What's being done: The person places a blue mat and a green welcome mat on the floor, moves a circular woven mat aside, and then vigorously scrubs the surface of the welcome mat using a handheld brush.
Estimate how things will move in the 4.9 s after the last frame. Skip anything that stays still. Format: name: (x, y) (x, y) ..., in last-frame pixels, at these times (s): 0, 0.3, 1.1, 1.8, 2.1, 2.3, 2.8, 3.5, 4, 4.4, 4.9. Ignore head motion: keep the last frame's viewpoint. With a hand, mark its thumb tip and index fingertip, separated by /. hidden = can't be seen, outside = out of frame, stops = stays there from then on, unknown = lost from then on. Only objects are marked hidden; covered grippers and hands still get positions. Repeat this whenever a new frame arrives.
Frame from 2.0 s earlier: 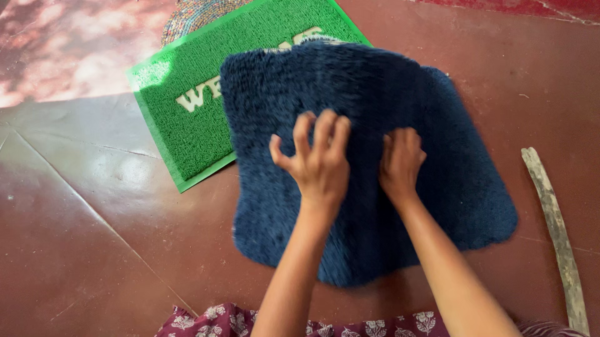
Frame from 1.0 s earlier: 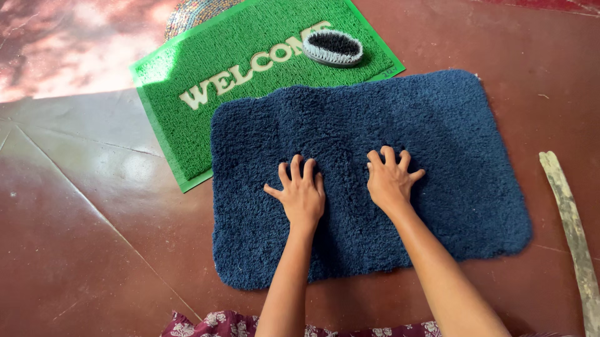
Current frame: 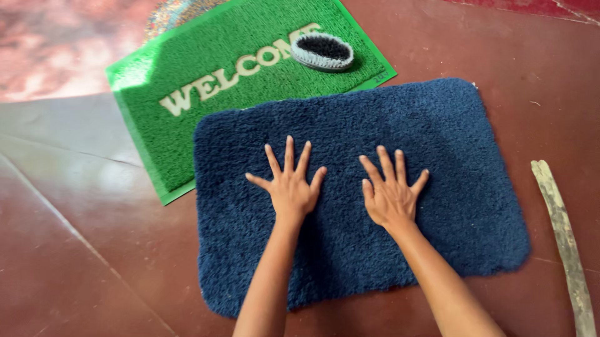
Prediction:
blue shaggy mat with cream backing: (358, 192) (362, 191) (362, 191) (404, 188) (428, 191) (413, 186) (419, 182) (426, 188) (436, 141) (356, 193) (404, 184)
left hand: (323, 169)/(307, 143) (348, 147)/(327, 122) (245, 139)/(215, 128) (396, 196)/(403, 177) (263, 186)/(266, 177) (275, 193)/(277, 186) (362, 212)/(347, 205) (374, 221)/(354, 204) (273, 204)/(290, 195) (280, 202)/(280, 198) (293, 199)/(290, 195)
right hand: (365, 181)/(364, 157) (366, 185)/(358, 155) (362, 179)/(354, 151) (395, 192)/(400, 177) (483, 196)/(482, 193) (454, 179)/(459, 167) (453, 171)/(480, 165) (458, 167)/(479, 158) (363, 190)/(361, 177) (311, 250)/(303, 207) (550, 122)/(539, 109)

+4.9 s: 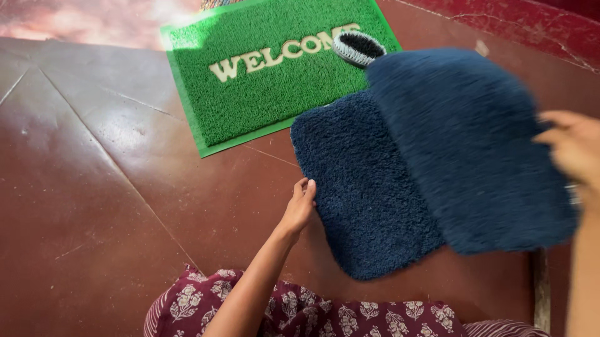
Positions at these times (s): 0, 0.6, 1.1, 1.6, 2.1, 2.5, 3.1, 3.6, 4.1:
blue shaggy mat with cream backing: (422, 168) (383, 182) (417, 176) (378, 208) (388, 204) stops
green welcome mat: (284, 58) (284, 58) (284, 58) (292, 69) (289, 65) (368, 11) (316, 137) (317, 132) (333, 114)
left hand: (312, 181)/(306, 179) (316, 186)/(312, 187) (323, 197)/(317, 197) (216, 154)/(189, 157) (211, 105)/(213, 104) outside (232, 196)/(211, 199) (237, 178)/(225, 182) (233, 176)/(215, 174)
right hand: (553, 145)/(544, 134) (384, 188)/(376, 170) (522, 137)/(517, 110) (385, 219)/(397, 196) (372, 214)/(391, 191) (373, 214)/(392, 190) (375, 212)/(395, 185) (412, 146)/(413, 153) (450, 102)/(447, 101)

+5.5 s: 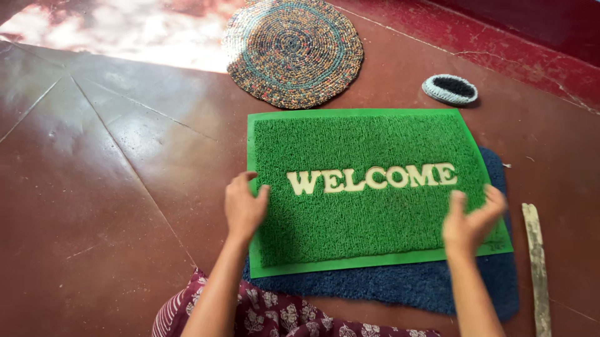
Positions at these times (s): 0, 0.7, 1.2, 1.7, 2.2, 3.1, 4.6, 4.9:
round multicolored woven mat: (292, 49) (292, 49) (298, 34) (338, 137) (338, 145) (489, 176) (265, 54) (265, 54)
left hand: (267, 187)/(252, 175) (331, 123)/(323, 109) (315, 76)/(309, 75) (323, 196)/(324, 191) (275, 187)/(254, 178) (283, 177)/(266, 165) (269, 176)/(248, 165) (288, 186)/(272, 163)
right hand: (457, 196)/(488, 191) (373, 197)/(383, 179) (371, 195)/(381, 177) (390, 197)/(405, 188) (407, 199)/(409, 195) (528, 146)/(539, 141) (458, 208)/(499, 195) (466, 213)/(509, 207)

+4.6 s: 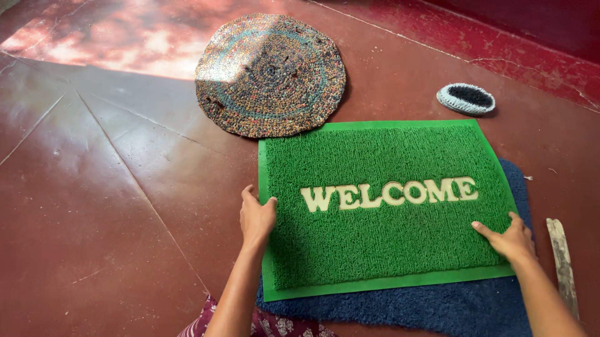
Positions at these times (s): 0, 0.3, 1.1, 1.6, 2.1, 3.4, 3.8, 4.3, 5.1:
blue shaggy mat with cream backing: (408, 305) (408, 305) (408, 305) (408, 305) (356, 310) (297, 79) stops
green welcome mat: (391, 198) (391, 200) (402, 201) (391, 216) (404, 213) (367, 203) (394, 192) (400, 186) (400, 186)
oval scrub brush: (466, 98) (466, 98) (466, 98) (466, 98) (466, 98) (466, 98) (466, 98) (466, 98) (430, 90)
left hand: (274, 198)/(251, 185) (293, 210)/(277, 184) (299, 217)/(294, 187) (287, 203)/(276, 199) (302, 210)/(300, 193) (254, 217)/(235, 216) (279, 202)/(269, 207) (277, 194)/(272, 203) (281, 189)/(275, 197)
right hand: (472, 225)/(515, 211) (481, 231)/(526, 223) (519, 249)/(533, 246) (492, 280)/(509, 283) (509, 271)/(521, 267) (501, 229)/(515, 214) (457, 177)/(466, 163) (449, 118)/(466, 96) (452, 104)/(452, 103)

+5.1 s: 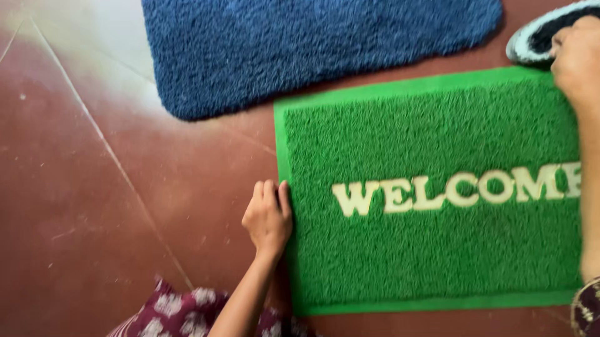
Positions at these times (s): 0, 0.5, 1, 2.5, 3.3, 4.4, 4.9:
oval scrub brush: (555, 36) (569, 44) (533, 6) outside (314, 222) (289, 173) (347, 130)
left hand: (283, 184)/(276, 193) (288, 185)/(282, 193) (291, 180)/(284, 190) (291, 231)/(280, 184) (319, 246)/(296, 181) stops
right hand: (549, 52)/(549, 50) (518, 73)/(527, 53) (543, 51)/(546, 44) (385, 273)/(408, 231) (335, 200)/(344, 166) (326, 164)/(324, 141) (395, 125)/(417, 104)

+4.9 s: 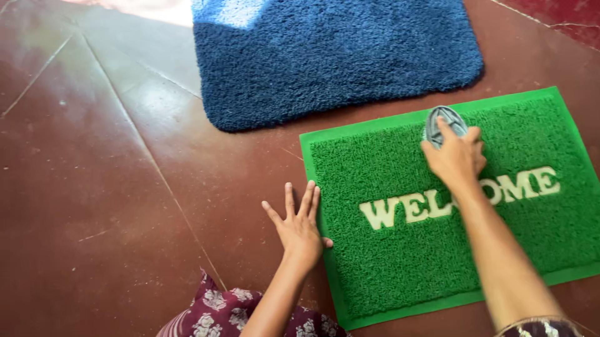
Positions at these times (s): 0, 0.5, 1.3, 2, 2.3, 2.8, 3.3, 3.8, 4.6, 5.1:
oval scrub brush: (447, 131) (384, 119) (418, 126) (343, 179) (355, 153) (355, 151) (367, 177) (360, 212) (372, 164) (363, 136)
left hand: (332, 250)/(316, 189) (331, 248)/(315, 188) (346, 242)/(328, 189) stops
right hand: (407, 143)/(426, 127) (362, 143)/(373, 128) (382, 149)/(396, 124) (350, 175)/(344, 147) (355, 161)/(355, 137) (353, 167)/(351, 143) (373, 180)/(383, 152) (369, 208)/(374, 175) (364, 188)/(359, 163) (351, 171)/(351, 143)

